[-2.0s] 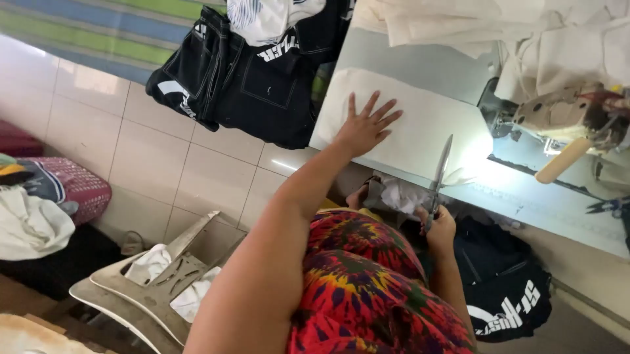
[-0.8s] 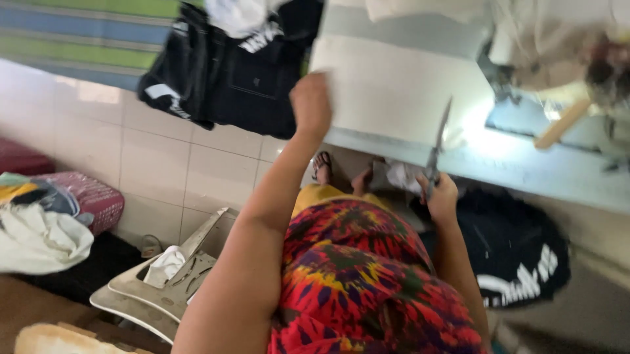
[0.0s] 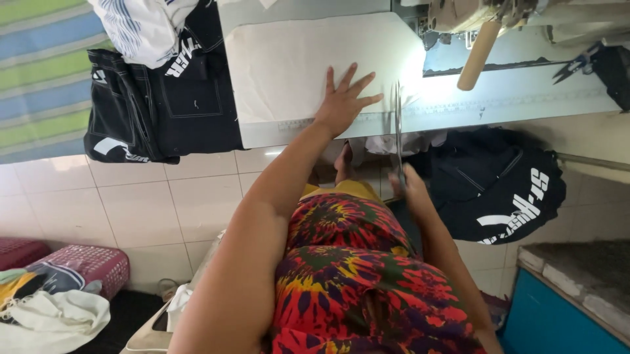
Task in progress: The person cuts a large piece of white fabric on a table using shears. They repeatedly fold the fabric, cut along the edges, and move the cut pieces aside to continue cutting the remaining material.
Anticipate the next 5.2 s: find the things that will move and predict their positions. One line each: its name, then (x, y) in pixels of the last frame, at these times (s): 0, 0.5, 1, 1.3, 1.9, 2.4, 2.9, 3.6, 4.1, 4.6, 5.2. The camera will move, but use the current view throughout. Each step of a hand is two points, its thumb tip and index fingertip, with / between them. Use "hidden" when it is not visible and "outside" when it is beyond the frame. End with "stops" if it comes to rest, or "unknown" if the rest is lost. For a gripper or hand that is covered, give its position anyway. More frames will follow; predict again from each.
large metal shears: (399, 140) (393, 147) (391, 150) (390, 145) (386, 141) (386, 137) (386, 132) (387, 142) (460, 148) (464, 117) (478, 82)
stack of white fabric panels: (320, 69) (320, 70) (321, 69) (321, 78) (321, 89) (319, 95) (315, 98) (313, 106) (306, 74) (275, 62) outside
left hand: (346, 104)/(382, 98) (356, 106)/(386, 113) (363, 100)/(378, 99) (375, 112)/(374, 81) (376, 127)/(372, 92) (369, 113)/(370, 85) (373, 112)/(377, 83) (373, 124)/(376, 96) (383, 116)/(371, 72) (255, 84)/(231, 56) outside
right hand: (391, 177)/(393, 181) (386, 179)/(392, 186) (378, 181)/(389, 187) (378, 175)/(384, 182) (373, 170)/(380, 177) (374, 165)/(377, 173) (375, 159)/(377, 169) (372, 165)/(377, 175) (436, 159)/(433, 168) (437, 136)/(440, 147) (453, 101)/(468, 112)

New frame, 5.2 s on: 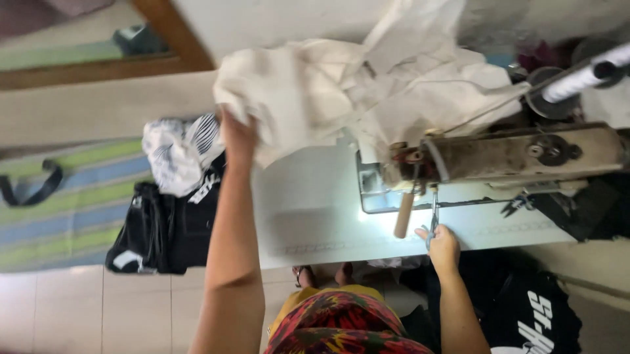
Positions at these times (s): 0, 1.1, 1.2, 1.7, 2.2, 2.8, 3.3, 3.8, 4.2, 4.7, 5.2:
large metal shears: (434, 216) (456, 211) stops
stack of white fabric panels: (271, 103) (249, 102) stops
white fabric panel: hidden (435, 107) (426, 111) (299, 224) (324, 212) (335, 218) (333, 226) (329, 229) stops
white fabric panel: (413, 34) (413, 34) (413, 34) hidden hidden hidden hidden (409, 52) (403, 51) (408, 35) (305, 225)
left hand: (250, 115)/(224, 104) (421, 101)/(415, 107) (404, 96)/(406, 93) (257, 207)/(249, 202) (298, 252)/(280, 238) (245, 233)/(231, 216) (286, 231)/(285, 212) (384, 79)/(370, 62) (370, 30)/(368, 20) (391, 33)/(383, 32) (312, 238)/(317, 226)
right hand: (415, 231)/(431, 241) (361, 260)/(362, 253) (366, 266)/(367, 260) (331, 244)/(325, 221) (295, 249)/(299, 250) (398, 245)/(408, 231) (408, 245)/(419, 231) (420, 258)/(425, 244) (391, 264)/(386, 256) (379, 282)/(371, 278) (325, 234)/(327, 228)

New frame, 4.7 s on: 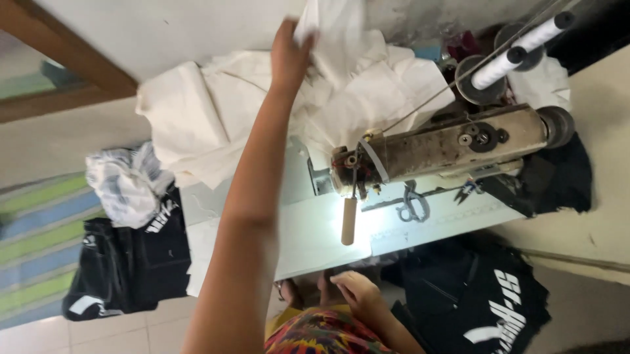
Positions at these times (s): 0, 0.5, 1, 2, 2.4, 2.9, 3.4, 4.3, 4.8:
white fabric panel: (333, 34) (270, 227) (241, 199) (301, 216) (302, 216) (297, 221) (310, 219) (290, 231) (301, 232)
left hand: (312, 34)/(304, 34) (259, 253)/(263, 240) (136, 270)/(136, 263) (199, 269)/(197, 261) (200, 277)/(194, 260) (228, 250)/(223, 230) (194, 250)/(189, 247) (250, 237)/(252, 221) (322, 116)/(319, 120)
right hand: (340, 285)/(332, 282) (275, 245)/(278, 239) (315, 236)/(306, 234) (339, 248)/(348, 231) (334, 249)/(343, 231) (343, 254)/(350, 235) (352, 250)/(355, 235) (310, 239)/(321, 218) (373, 248)/(372, 238)

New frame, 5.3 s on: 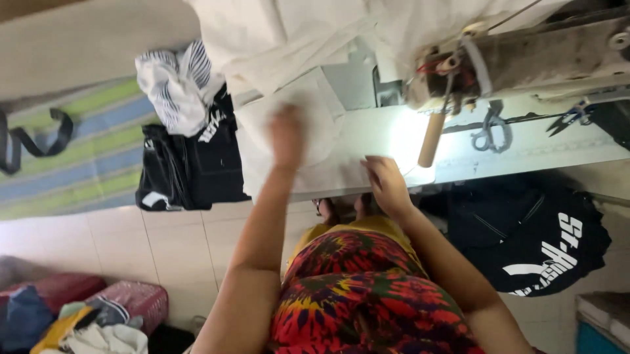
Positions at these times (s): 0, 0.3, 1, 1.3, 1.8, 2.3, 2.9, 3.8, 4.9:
white fabric panel: (300, 118) (293, 118) (271, 113) (323, 136) (335, 143) (331, 145) (333, 146) (329, 152) (344, 157)
left hand: (295, 121)/(294, 111) (329, 154)/(324, 150) (214, 135)/(212, 138) (234, 173)/(217, 168) (243, 188)/(234, 181) (292, 167)/(288, 147) (293, 167)/(290, 145) (281, 161)/(282, 149) outside
right hand: (368, 170)/(362, 163) (345, 152)/(341, 150) (324, 137)/(321, 122) (401, 159)/(388, 151) (388, 176)/(390, 168) (376, 177)/(367, 164) (400, 171)/(398, 160) (361, 161)/(366, 137) (404, 168)/(415, 133)

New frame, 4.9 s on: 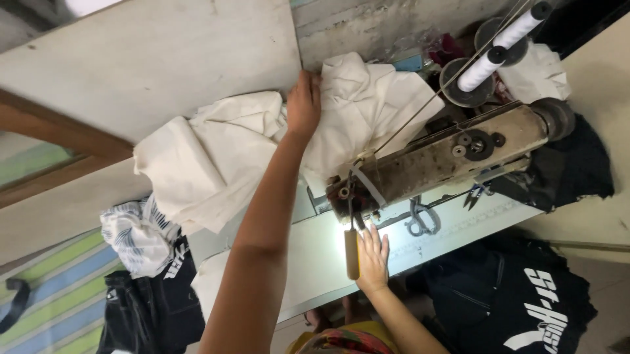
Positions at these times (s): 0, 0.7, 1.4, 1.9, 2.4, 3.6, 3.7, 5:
white fabric panel: (337, 118) (316, 134) (257, 244) (264, 267) (278, 270) (276, 284) (273, 283) (285, 272)
left hand: (313, 85)/(315, 83) (279, 130)/(280, 116) (291, 258)/(284, 246) (206, 314)/(185, 318) (208, 329)/(204, 324) (304, 264)/(305, 247) (312, 266)/(311, 243) (292, 276)/(290, 256)
right hand: (361, 266)/(359, 232) (345, 249)/(355, 235) (296, 252)/(305, 250) (358, 271)/(370, 258) (354, 272)/(356, 257) (352, 257)/(350, 242) (351, 260)/(342, 241) (420, 234)/(425, 230)

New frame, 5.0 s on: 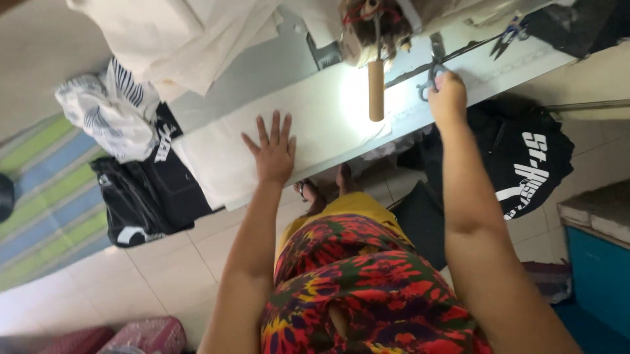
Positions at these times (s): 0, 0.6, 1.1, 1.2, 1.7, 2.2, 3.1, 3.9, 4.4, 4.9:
large metal shears: (434, 71) (382, 180) (360, 176) (360, 174) (363, 172) (362, 173) (360, 170) (354, 163) (357, 163) (391, 157)
white fabric panel: (285, 133) (273, 126) (269, 128) (269, 129) (270, 127) (269, 133) (271, 142) (268, 152) (267, 156) (252, 149)
left hand: (294, 138)/(290, 115) (336, 143)/(357, 140) (331, 138)/(323, 111) (334, 140)/(331, 114) (339, 145)/(354, 144) (344, 149)/(335, 118) (333, 131)/(326, 108) (335, 139)/(330, 114) (338, 149)/(334, 124) (330, 144)/(328, 121)
right hand: (430, 88)/(437, 81) (387, 220)/(391, 220) (363, 210)/(373, 215) (363, 208)/(372, 212) (362, 205)/(370, 208) (361, 205)/(369, 212) (357, 200)/(366, 207) (349, 191)/(359, 197) (351, 190)/(362, 194) (377, 181)/(382, 186)

